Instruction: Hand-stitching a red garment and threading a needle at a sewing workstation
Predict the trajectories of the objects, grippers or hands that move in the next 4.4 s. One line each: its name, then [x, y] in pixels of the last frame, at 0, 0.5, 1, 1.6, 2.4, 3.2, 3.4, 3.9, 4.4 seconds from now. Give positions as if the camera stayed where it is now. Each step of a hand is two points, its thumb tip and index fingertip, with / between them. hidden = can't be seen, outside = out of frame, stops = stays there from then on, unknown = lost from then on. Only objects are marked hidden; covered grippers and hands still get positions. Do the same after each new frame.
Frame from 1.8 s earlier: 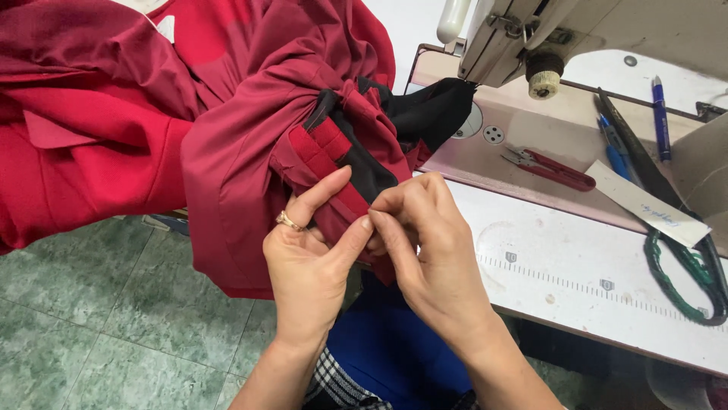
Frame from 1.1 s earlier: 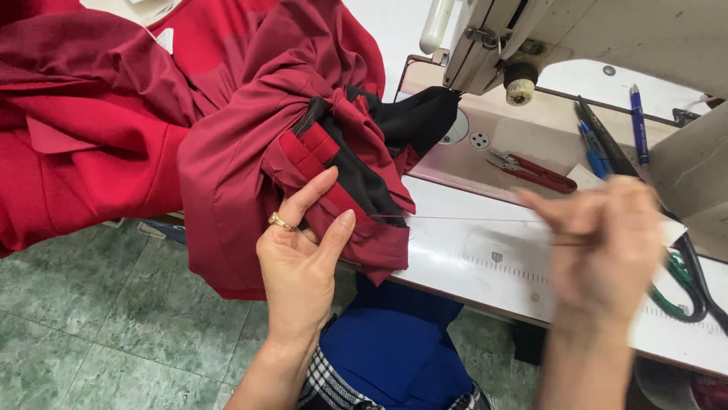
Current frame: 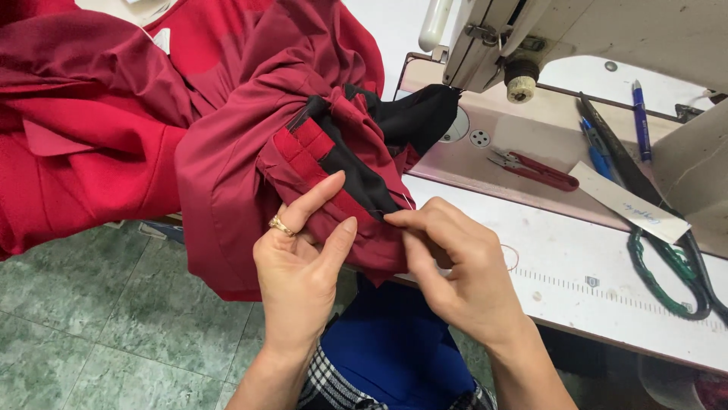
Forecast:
sewing needle with red thread: [407, 202] [412, 229] [416, 255] [380, 231] [378, 228] [378, 231] [379, 232] [367, 221] hidden
right hand: [408, 234]/[386, 223] [398, 243]/[402, 246] [418, 257]/[403, 242] [390, 237]/[384, 241] [387, 245]/[377, 238] [387, 244]/[378, 238] [388, 243]/[380, 236] [374, 226]/[373, 222] [542, 235]/[545, 243]

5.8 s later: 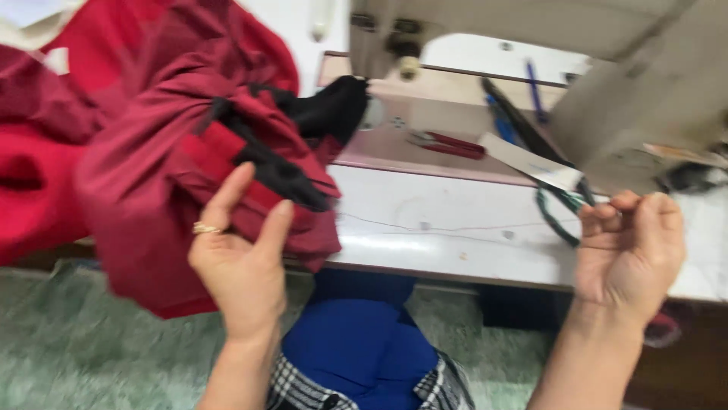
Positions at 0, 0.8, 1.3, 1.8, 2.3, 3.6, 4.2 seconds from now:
red garment with black lining: [157, 134] [199, 119] [119, 133] [140, 136] [139, 134] [170, 149] [170, 146]
left hand: [286, 202]/[241, 168] [294, 206]/[275, 186] [264, 216]/[239, 180] [261, 206]/[239, 166] [271, 205]/[235, 165] [307, 226]/[273, 187] [293, 227]/[281, 193]
right hand: [650, 197]/[652, 204] [689, 246]/[709, 240] [329, 223]/[309, 212] [319, 263]/[319, 225] [349, 224]/[359, 230] [344, 219]/[344, 216] [335, 212]/[347, 227]

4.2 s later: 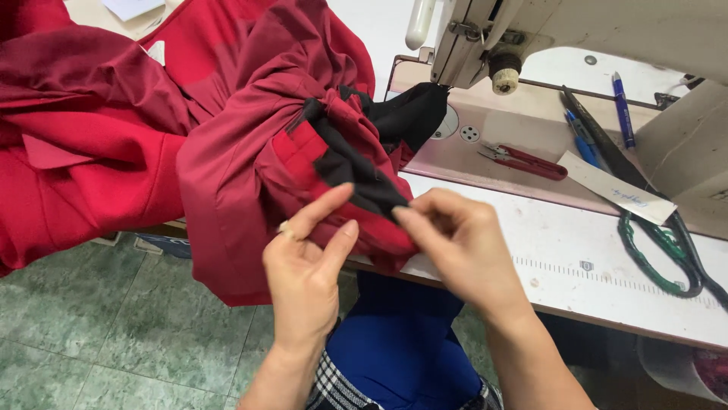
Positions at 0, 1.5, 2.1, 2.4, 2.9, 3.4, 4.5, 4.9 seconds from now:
left hand: [356, 225]/[347, 190] [356, 215]/[332, 183] [364, 217]/[336, 182] [365, 217]/[339, 181] [365, 217]/[338, 182] [364, 216]/[338, 182] [359, 222]/[342, 188] [358, 222]/[342, 188]
right hand: [398, 214]/[408, 231] [389, 228]/[384, 229] [387, 227]/[380, 226] [387, 229]/[380, 228] [386, 228]/[381, 229] [386, 230]/[379, 227] [602, 164]/[591, 175] [457, 212]/[437, 195]

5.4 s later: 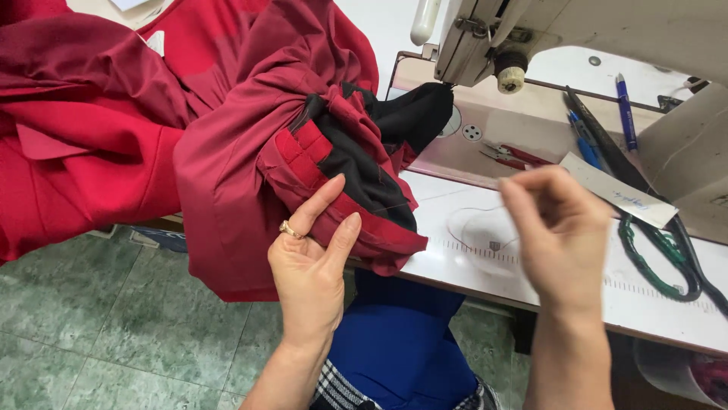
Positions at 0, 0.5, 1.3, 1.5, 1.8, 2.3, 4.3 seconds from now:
sewing needle with red thread: [498, 183] [523, 196] [383, 229] [380, 224] [381, 224] [379, 225] hidden
left hand: [358, 218]/[338, 182] [368, 218]/[331, 176] [362, 219]/[337, 179] [359, 218]/[338, 180] [360, 218]/[338, 181] [365, 217]/[336, 180] [358, 216]/[321, 175]
right hand: [501, 185]/[503, 194] [538, 192]/[537, 195] [394, 238]/[388, 241] [392, 238]/[383, 237] [392, 239]/[381, 235] [389, 238]/[380, 237] [664, 193]/[664, 180]

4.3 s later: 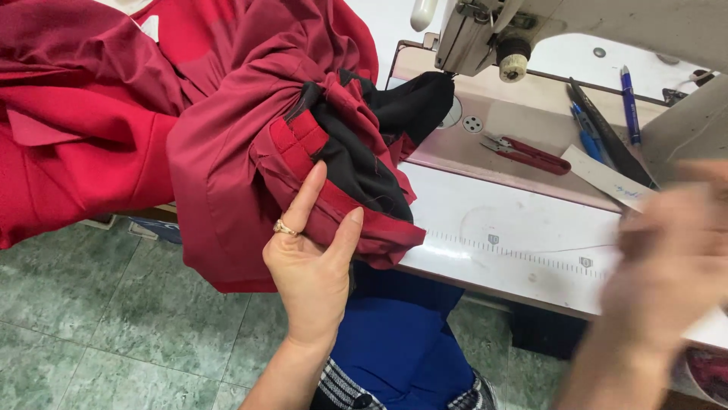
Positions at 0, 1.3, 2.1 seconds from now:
sewing needle with red thread: hidden [458, 263] [396, 227]
left hand: [359, 210]/[321, 167] [363, 211]/[338, 176] [355, 212]/[330, 176]
right hand: [675, 189]/[676, 176] [468, 279]/[472, 294] [406, 235]/[399, 240]

